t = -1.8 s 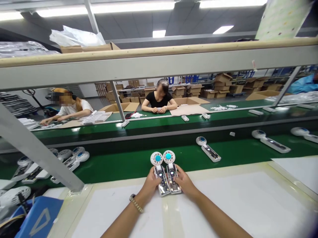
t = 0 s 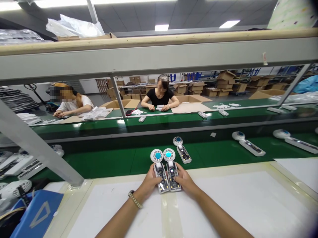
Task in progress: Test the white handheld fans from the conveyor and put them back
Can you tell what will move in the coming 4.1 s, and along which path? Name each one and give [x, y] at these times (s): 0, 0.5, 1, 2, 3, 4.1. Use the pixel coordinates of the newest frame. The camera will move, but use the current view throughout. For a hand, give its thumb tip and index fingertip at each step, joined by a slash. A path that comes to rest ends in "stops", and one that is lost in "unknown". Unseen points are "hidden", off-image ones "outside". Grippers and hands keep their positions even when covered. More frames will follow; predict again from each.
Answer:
white handheld fan with blue center: [160, 171] [161, 171] [157, 181] [94, 159] stops
white handheld fan with blue center: [172, 170] [172, 170] [187, 176] [113, 158] stops
white handheld fan with blue center: [182, 150] [182, 150] [182, 150] [182, 150] [141, 156] [167, 171]
white handheld fan with blue center: [248, 144] [248, 144] [248, 144] [219, 145] [208, 161] [182, 170]
left hand: [165, 179]/[162, 165] [166, 178]/[162, 163] [153, 162]/[163, 171] [149, 167]/[150, 159] [144, 148]/[143, 149] [170, 178]/[169, 168]
right hand: [173, 176]/[172, 162] [173, 177]/[173, 161] [190, 156]/[180, 169] [226, 149]/[229, 147] [191, 170]/[193, 160] [183, 174]/[184, 163]

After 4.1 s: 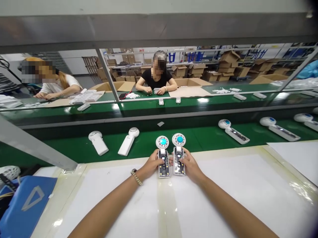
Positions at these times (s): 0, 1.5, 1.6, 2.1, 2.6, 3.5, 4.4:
white handheld fan with blue center: [163, 157] [173, 159] [173, 159] [175, 160] [174, 161] [173, 160] [160, 167]
left hand: [166, 162]/[165, 152] [168, 163]/[165, 153] [168, 164]/[165, 152] [169, 165]/[165, 151] [169, 166]/[165, 152] [169, 167]/[167, 152] [158, 146]/[164, 154]

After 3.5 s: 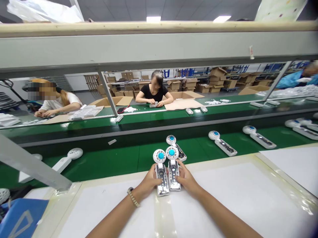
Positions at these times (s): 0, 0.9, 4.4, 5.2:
white handheld fan with blue center: [161, 173] [151, 179] hidden [29, 177]
white handheld fan with blue center: [173, 169] [172, 172] [63, 165] [63, 165]
white handheld fan with blue center: [177, 147] [177, 147] [144, 165] [153, 172]
white handheld fan with blue center: [223, 143] [223, 143] [189, 141] [156, 169]
left hand: [166, 181]/[163, 166] [155, 160]/[160, 168] [147, 162]/[144, 163] [156, 177]/[155, 166]
right hand: [174, 177]/[175, 160] [173, 177]/[174, 160] [169, 163]/[169, 158] [168, 170]/[168, 159]

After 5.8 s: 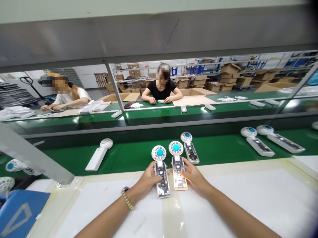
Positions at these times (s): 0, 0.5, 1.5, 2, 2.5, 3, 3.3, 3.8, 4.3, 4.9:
white handheld fan with blue center: [161, 172] [162, 173] [164, 174] [164, 173] [163, 173] [162, 173] [160, 175] [149, 181] [125, 154] [125, 154]
white handheld fan with blue center: [178, 166] [179, 167] [180, 168] [180, 167] [180, 167] [178, 168] [177, 169] [170, 169] [131, 157] [131, 157]
white handheld fan with blue center: [190, 147] [190, 147] [190, 147] [190, 147] [190, 147] [190, 147] [190, 147] [190, 147] [107, 155] [124, 154]
white handheld fan with blue center: [257, 141] [257, 141] [257, 141] [257, 141] [257, 141] [257, 141] [257, 141] [257, 141] [257, 141] [166, 170]
left hand: [165, 177]/[163, 165] [165, 178]/[164, 165] [166, 178]/[164, 164] [167, 181]/[165, 165] [166, 182]/[165, 166] [166, 182]/[165, 166] [166, 183]/[165, 166] [160, 150]/[165, 159] [117, 151]/[113, 149] [131, 149]/[132, 149]
right hand: [179, 170]/[178, 158] [179, 171]/[177, 158] [179, 171]/[177, 159] [179, 174]/[177, 158] [180, 174]/[177, 158] [179, 175]/[176, 158] [180, 175]/[177, 158] [171, 147]/[166, 157] [190, 143]/[194, 146] [170, 161]/[168, 164]

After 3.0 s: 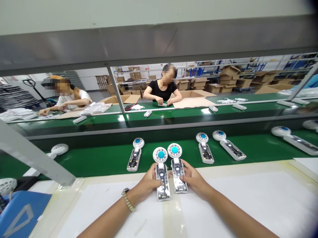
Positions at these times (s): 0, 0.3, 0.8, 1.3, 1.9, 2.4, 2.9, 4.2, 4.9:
white handheld fan with blue center: [162, 174] [160, 176] [150, 182] [127, 155] stops
white handheld fan with blue center: [177, 169] [176, 170] [170, 170] [133, 158] stops
white handheld fan with blue center: [135, 155] [135, 155] [135, 155] [107, 157] [120, 158] [144, 185] [146, 183] stops
white handheld fan with blue center: [205, 148] [205, 148] [205, 148] [205, 148] [168, 164] [169, 176] [168, 175] [166, 178] [167, 177]
left hand: [166, 184]/[165, 167] [167, 184]/[165, 167] [161, 152]/[165, 161] [117, 153]/[113, 151] [132, 151]/[132, 150] [156, 181]/[152, 169] [155, 186]/[153, 171] stops
right hand: [179, 176]/[177, 160] [180, 177]/[177, 160] [171, 149]/[167, 159] [190, 145]/[194, 148] [170, 163]/[169, 166] [171, 176]/[170, 168] [173, 178]/[171, 164] stops

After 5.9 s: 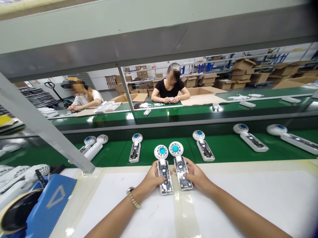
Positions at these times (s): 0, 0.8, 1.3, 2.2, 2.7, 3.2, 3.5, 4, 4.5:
white handheld fan with blue center: [163, 170] [164, 171] [139, 148] [109, 155] stops
white handheld fan with blue center: [181, 166] [182, 167] [191, 146] [179, 148] stops
white handheld fan with blue center: [135, 148] [135, 148] [135, 148] [121, 140] [161, 170] [163, 170] stops
white handheld fan with blue center: [203, 145] [203, 145] [203, 145] [160, 158] [176, 172] [177, 168] stops
left hand: [168, 179]/[165, 163] [166, 174]/[165, 160] [145, 133]/[147, 139] [127, 141]/[128, 143] [164, 171]/[163, 163] [165, 177]/[165, 164] [167, 176]/[166, 163] stops
right hand: [183, 174]/[180, 158] [183, 173]/[180, 159] [188, 137]/[189, 144] [159, 154]/[160, 154] [178, 175]/[174, 161] [179, 173]/[175, 160] stops

